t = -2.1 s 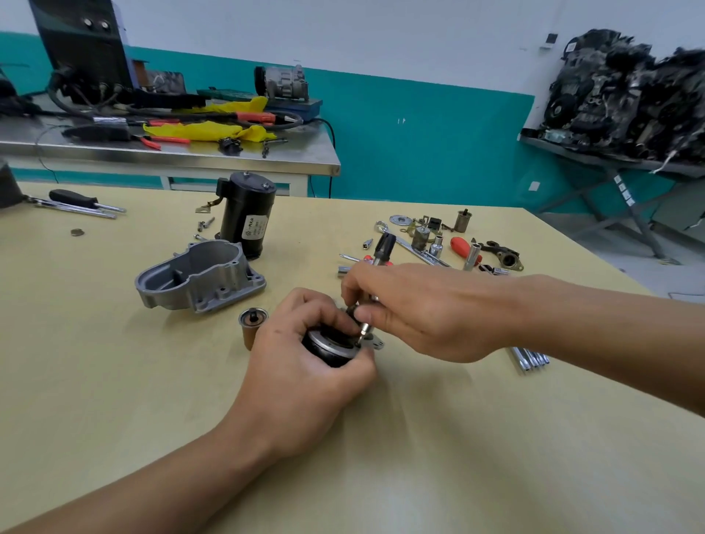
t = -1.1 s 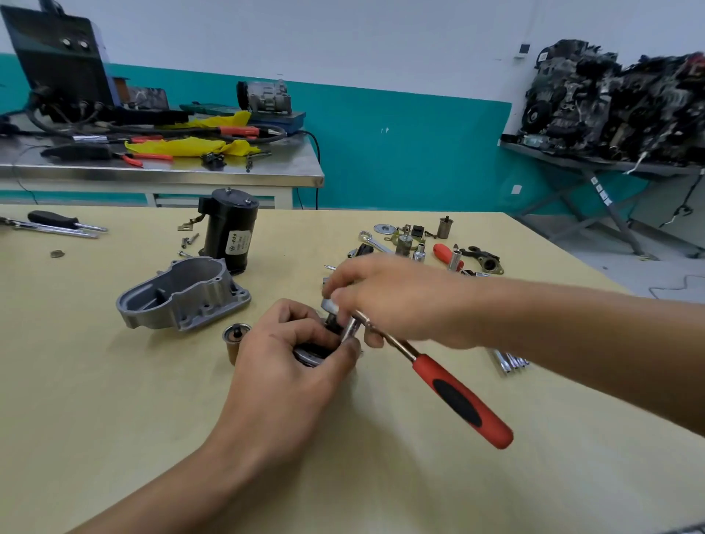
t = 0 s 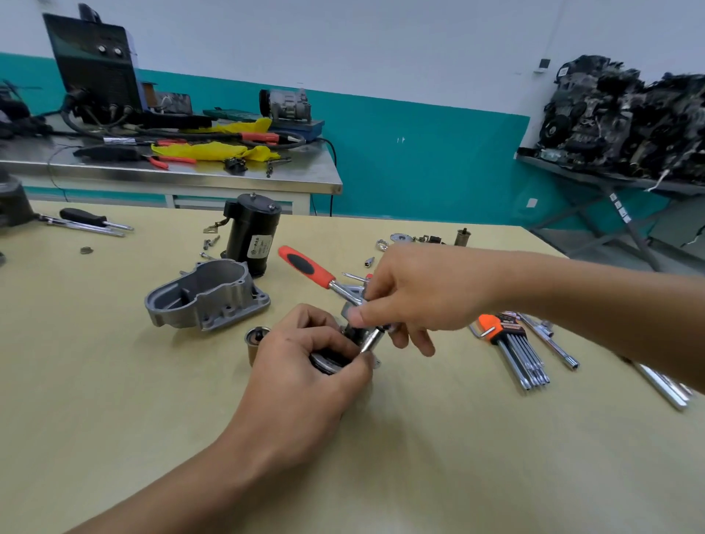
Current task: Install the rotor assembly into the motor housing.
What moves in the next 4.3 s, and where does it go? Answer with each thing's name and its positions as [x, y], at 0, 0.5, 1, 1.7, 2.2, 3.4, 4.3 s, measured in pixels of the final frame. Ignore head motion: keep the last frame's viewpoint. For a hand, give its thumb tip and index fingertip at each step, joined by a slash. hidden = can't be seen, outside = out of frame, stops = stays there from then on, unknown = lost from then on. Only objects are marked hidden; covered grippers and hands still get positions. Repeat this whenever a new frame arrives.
red-handled ratchet wrench: [324, 277] [320, 282] [321, 285] [304, 287] [324, 321] [373, 317] [420, 295]
rotor assembly with pinion and solenoid: [337, 350] [336, 351] [336, 350] [331, 347] [322, 352] [346, 356] [353, 350]
left hand: [375, 356]/[366, 371] [373, 354]/[364, 368] [372, 354]/[364, 367] [366, 347]/[363, 355] [357, 366]/[340, 332] [371, 410]/[350, 356] [389, 411]/[368, 365]
right hand: [346, 315]/[382, 335] [333, 312]/[380, 334] [333, 311]/[382, 329] [340, 320]/[366, 325] [348, 339]/[358, 338] [376, 349]/[399, 373] [407, 327]/[400, 359]

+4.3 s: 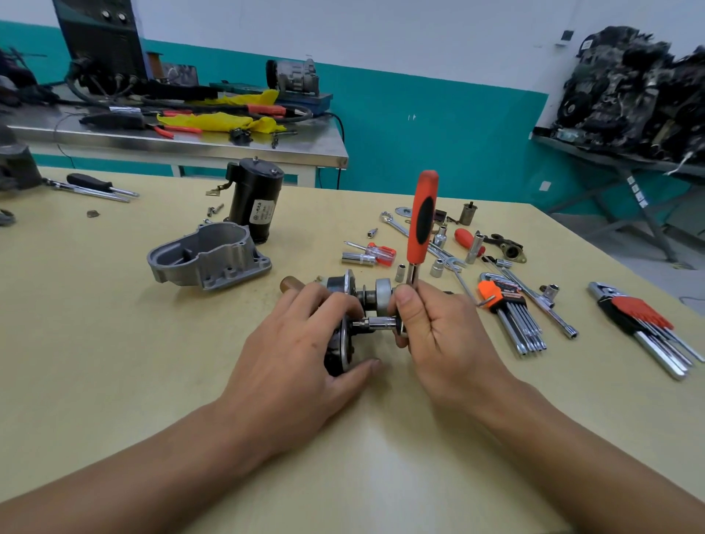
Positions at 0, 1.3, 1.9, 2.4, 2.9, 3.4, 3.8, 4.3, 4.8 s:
red-handled ratchet wrench: [416, 253] [393, 255] [364, 239] [389, 245] [400, 276] [392, 275] [391, 328] [390, 278] [381, 250]
rotor assembly with pinion and solenoid: [348, 306] [344, 289] stops
left hand: [382, 365]/[363, 321] [375, 327]/[369, 311] [374, 327]/[380, 304] [377, 326]/[377, 306] [375, 325]/[371, 311] [372, 321]/[369, 309] [371, 316]/[373, 307] [368, 314]/[371, 307] [375, 319]/[375, 305]
right hand: [402, 283]/[395, 317] [383, 292]/[398, 342] [376, 284]/[387, 323] [378, 309]/[376, 330] [371, 325]/[371, 336] [366, 321]/[366, 325] [369, 334]/[362, 308] [365, 322]/[363, 314] [367, 311]/[368, 325]

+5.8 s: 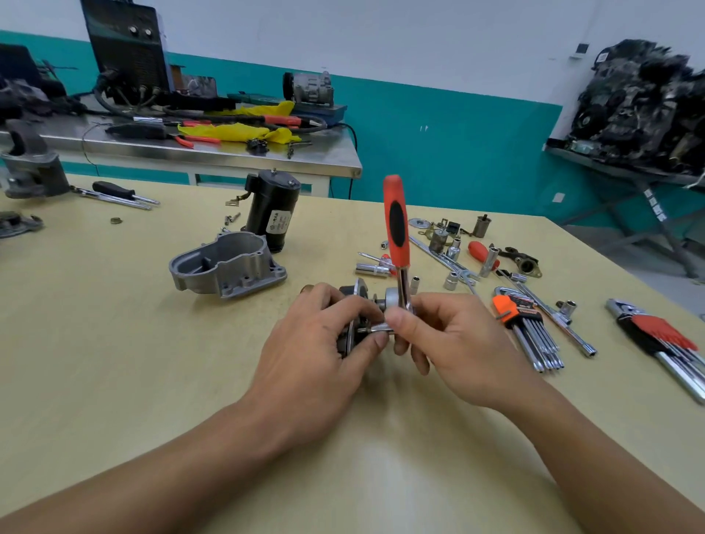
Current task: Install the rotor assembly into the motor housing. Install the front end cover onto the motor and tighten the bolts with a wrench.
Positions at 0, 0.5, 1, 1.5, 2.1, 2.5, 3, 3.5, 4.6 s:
red-handled ratchet wrench: [400, 257] [381, 341] [390, 275] [395, 249] [364, 294] [370, 253] [428, 191] [446, 245] [401, 299]
rotor assembly with pinion and solenoid: [359, 297] [361, 292] [359, 308] [360, 308] [348, 318] [350, 307] [352, 310] [259, 236] [177, 198]
left hand: [386, 332]/[384, 317] [389, 330]/[393, 315] [385, 350]/[372, 292] [367, 347]/[357, 306] [361, 341]/[354, 320] [360, 342]/[343, 312] [362, 362]/[353, 260] [248, 232]/[265, 232] [159, 191]/[173, 194]
right hand: [385, 310]/[390, 339] [381, 329]/[381, 319] [387, 292]/[394, 318] [391, 271]/[410, 334] [372, 304]/[383, 318] [371, 274]/[378, 312] [414, 217]/[420, 269] [435, 267]/[447, 315] [300, 214]/[332, 181]

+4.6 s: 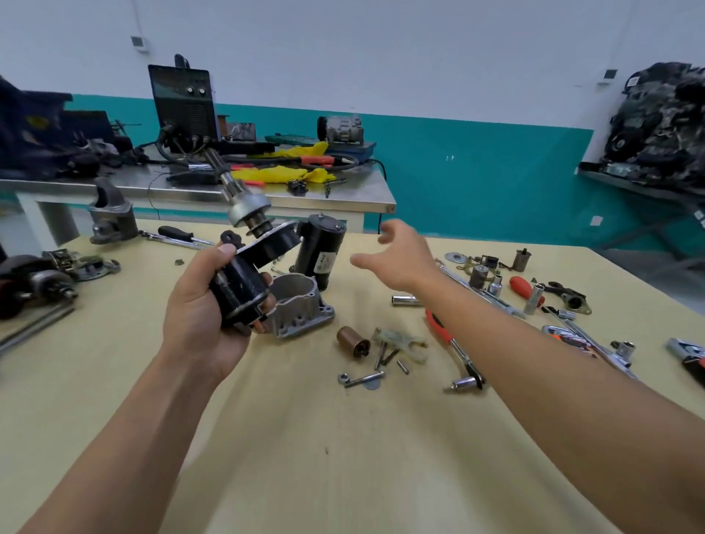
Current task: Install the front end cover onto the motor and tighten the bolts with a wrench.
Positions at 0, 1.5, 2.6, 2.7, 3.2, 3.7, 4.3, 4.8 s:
rotor assembly with pinion and solenoid: [251, 253] [307, 262] [322, 280] [322, 282] [323, 287] [347, 288] stops
black cylindrical motor housing: [319, 250] [411, 267] [402, 281] [404, 285] [406, 291] [414, 322] [412, 324] [410, 329]
left hand: [238, 249]/[247, 249] [296, 270]/[310, 263] [321, 283]/[343, 276] [324, 282]/[347, 274] [341, 306]/[352, 294] [362, 295]/[368, 280] [349, 280]/[366, 282] [358, 301]/[365, 286]
right hand: [349, 258]/[376, 225] [401, 296]/[436, 260] [384, 313]/[427, 268] [387, 314]/[430, 269] [408, 335]/[411, 267] [396, 327]/[396, 309] [397, 322]/[392, 309] [388, 325]/[389, 304]

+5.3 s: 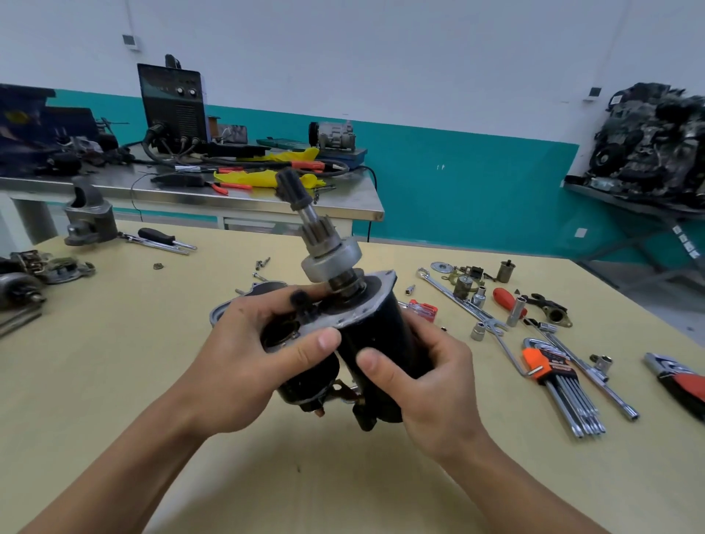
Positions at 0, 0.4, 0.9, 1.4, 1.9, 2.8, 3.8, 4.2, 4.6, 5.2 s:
rotor assembly with pinion and solenoid: [327, 308] [357, 351] [370, 347] [422, 327] [472, 307] [480, 320] stops
black cylindrical motor housing: [381, 355] [375, 422] [385, 421] [426, 404] [475, 378] [486, 390] [485, 382] stops
brown cylindrical plunger: [350, 347] [350, 347] [350, 347] [350, 347] [350, 347] [339, 339] [355, 333] stops
left hand: [334, 333]/[352, 294] [353, 385]/[369, 336] [366, 386]/[365, 320] [425, 361]/[412, 277] [357, 318]/[368, 316] [340, 330]/[355, 308] [361, 315]/[380, 319] [357, 311]/[369, 320] [346, 320]/[355, 337] [355, 308]/[347, 331]
right hand: [358, 355]/[364, 315] [346, 385]/[345, 321] [372, 355]/[360, 329] [422, 337]/[412, 314] [477, 330]/[470, 307] [488, 335]/[475, 320] [498, 322]/[471, 320] [494, 322]/[477, 316] [494, 325]/[479, 316] [490, 327]/[475, 309]

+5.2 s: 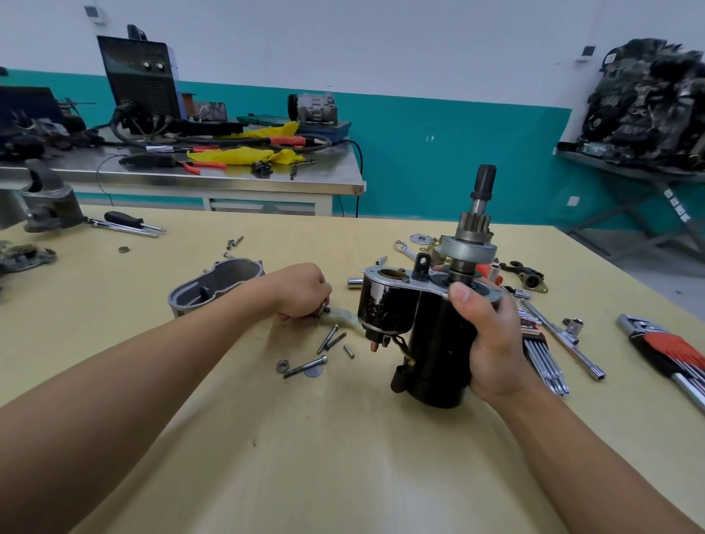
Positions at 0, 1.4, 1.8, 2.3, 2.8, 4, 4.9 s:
rotor assembly with pinion and solenoid: [436, 282] [429, 283] [429, 284] [426, 286] [385, 304] [370, 300] [367, 299]
black cylindrical motor housing: [441, 349] [438, 350] [437, 350] [436, 354] [414, 372] [402, 374] [400, 377]
brown cylindrical plunger: [317, 307] [327, 320] [326, 318] [292, 310] [247, 299] hidden [275, 286]
cream plastic fork lever: [343, 317] [346, 329] [347, 330] [340, 315] [294, 286] [264, 273] [312, 276]
left hand: [324, 283]/[319, 307] [346, 304]/[346, 316] [346, 331]/[352, 315] [338, 312]/[341, 310] [282, 297]/[279, 299] [280, 264]/[267, 302] [317, 245]/[329, 260]
right hand: [444, 292]/[433, 276] [437, 291]/[428, 277] [434, 293]/[426, 275] [433, 297]/[425, 279] [379, 325]/[388, 285] [370, 304]/[369, 296] [368, 319]/[368, 295]

